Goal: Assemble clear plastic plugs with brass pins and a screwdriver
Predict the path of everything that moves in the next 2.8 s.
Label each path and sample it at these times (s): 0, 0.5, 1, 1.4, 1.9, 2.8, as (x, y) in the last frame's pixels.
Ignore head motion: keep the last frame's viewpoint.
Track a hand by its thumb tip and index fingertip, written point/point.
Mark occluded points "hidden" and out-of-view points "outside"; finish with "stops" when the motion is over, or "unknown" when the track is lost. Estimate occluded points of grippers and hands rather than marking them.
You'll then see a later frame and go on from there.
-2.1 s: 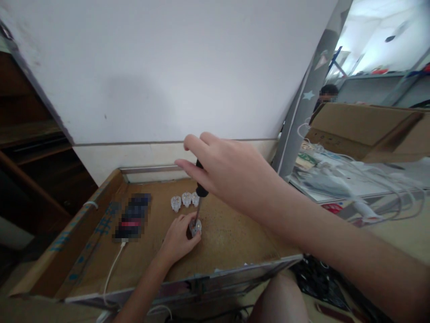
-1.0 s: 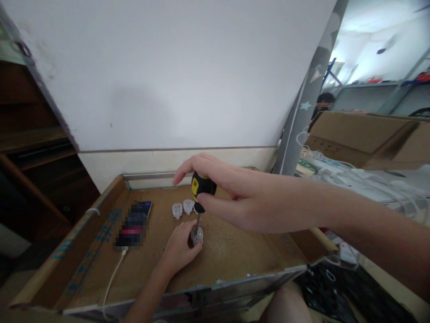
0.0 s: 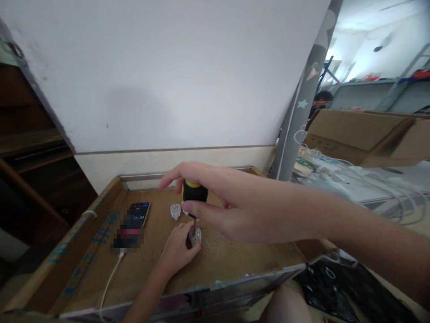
black and yellow screwdriver: (194, 203) (203, 201) (191, 200) (195, 208) (200, 204) (244, 188)
right hand: (181, 196)/(169, 183) (183, 180)/(190, 170) (181, 199)/(163, 185) (182, 191)/(170, 177) (185, 181)/(188, 175) (246, 160)/(251, 146)

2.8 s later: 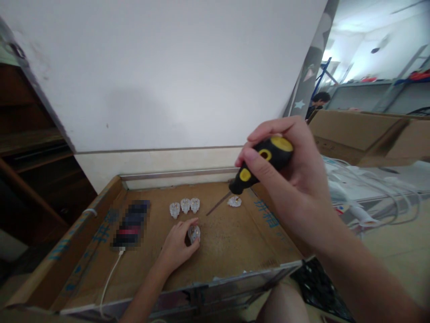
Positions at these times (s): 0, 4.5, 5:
black and yellow screwdriver: (239, 184) (257, 205) (263, 185)
clear-topped white plug: (194, 233) (206, 206) (206, 206)
right hand: (240, 157)/(245, 145) (278, 168)/(277, 180) (293, 159)/(286, 168)

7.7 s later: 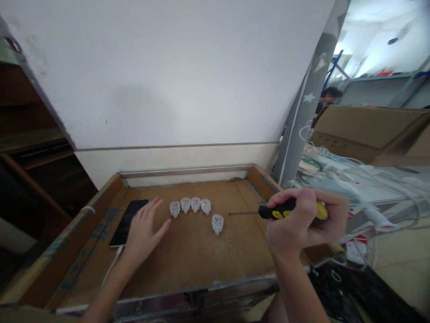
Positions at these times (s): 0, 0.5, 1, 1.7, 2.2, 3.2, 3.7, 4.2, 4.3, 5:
black and yellow screwdriver: (267, 212) (270, 211) (256, 212) (229, 180) (227, 181) (219, 186) (222, 189) (222, 183) (221, 186) (220, 187)
white plug body: (218, 223) (217, 222) (210, 229) stops
left hand: (168, 219)/(163, 201) (218, 228)/(220, 215) (215, 234)/(215, 220) (214, 235)/(213, 221) stops
right hand: (313, 189)/(303, 203) (326, 184)/(316, 197) (302, 170)/(298, 186) (222, 149)/(243, 154) (220, 166)/(225, 164) (225, 175)/(209, 162) (220, 175)/(210, 165) (223, 179)/(218, 166) (221, 175)/(216, 166) (219, 182)/(208, 161)

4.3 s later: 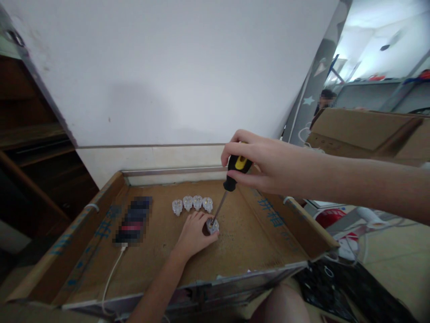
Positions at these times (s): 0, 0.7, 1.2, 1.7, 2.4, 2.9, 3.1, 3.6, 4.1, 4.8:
black and yellow screwdriver: (230, 184) (230, 185) (224, 185) (225, 184) (226, 185) (230, 175) (239, 169) (254, 218) (252, 221) (252, 221)
left hand: (216, 232)/(214, 220) (216, 232)/(215, 220) (216, 232)/(215, 219) (216, 232)/(215, 220) (216, 233)/(215, 220) (207, 217)/(210, 211) (204, 215)/(206, 207) (199, 214)/(201, 206) (197, 213)/(197, 205) (213, 240)/(211, 212)
right hand: (231, 173)/(225, 165) (230, 180)/(218, 160) (226, 177)/(219, 165) (228, 174)/(222, 164) (236, 180)/(226, 171) (242, 167)/(231, 156) (250, 160)/(241, 151) (267, 234)/(268, 231) (239, 229)/(240, 217) (209, 227)/(209, 220)

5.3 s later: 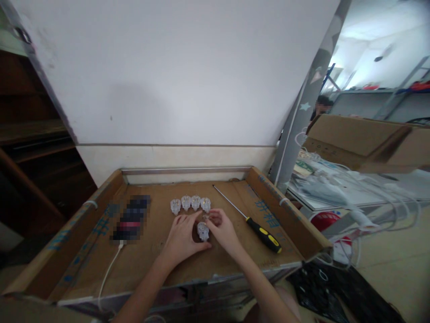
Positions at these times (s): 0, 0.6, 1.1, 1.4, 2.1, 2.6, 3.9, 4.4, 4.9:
left hand: (208, 247)/(202, 213) (201, 216)/(202, 211) (202, 216)/(205, 215) (199, 213)/(201, 212) (195, 214)/(197, 214) (196, 216)/(197, 216) (197, 214)/(199, 213) stops
right hand: (207, 220)/(209, 213) (208, 213)/(208, 205) (208, 213)/(207, 210) (212, 209)/(212, 207) (214, 209)/(215, 206) (215, 209)/(215, 206) (213, 211)/(212, 207) (210, 212)/(208, 207) (213, 210)/(213, 206)

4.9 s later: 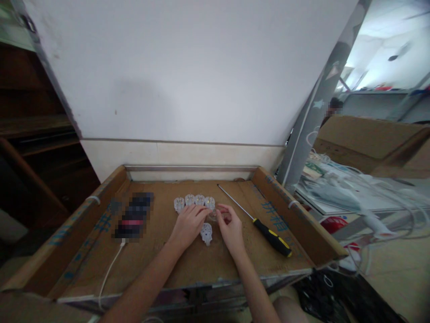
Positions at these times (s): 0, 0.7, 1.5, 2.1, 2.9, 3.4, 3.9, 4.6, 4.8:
clear plastic plug cover: (213, 214) (221, 213) (220, 209) (215, 214) (213, 213) (220, 208) (228, 208) (227, 207) (224, 207)
left hand: (205, 215)/(212, 212) (199, 219)/(204, 218) (201, 217)/(202, 217) (205, 216)/(205, 216) (208, 215)/(206, 213) (201, 213)/(205, 209) (212, 213)/(214, 212) (211, 215)/(213, 214) (211, 208)/(214, 207)
right hand: (219, 210)/(218, 206) (226, 208)/(227, 204) (222, 210)/(225, 202) (215, 213)/(218, 204) (213, 214)/(216, 204) (223, 209)/(225, 201) (230, 208)/(234, 202) (229, 207)/(233, 202) (225, 208)/(229, 202)

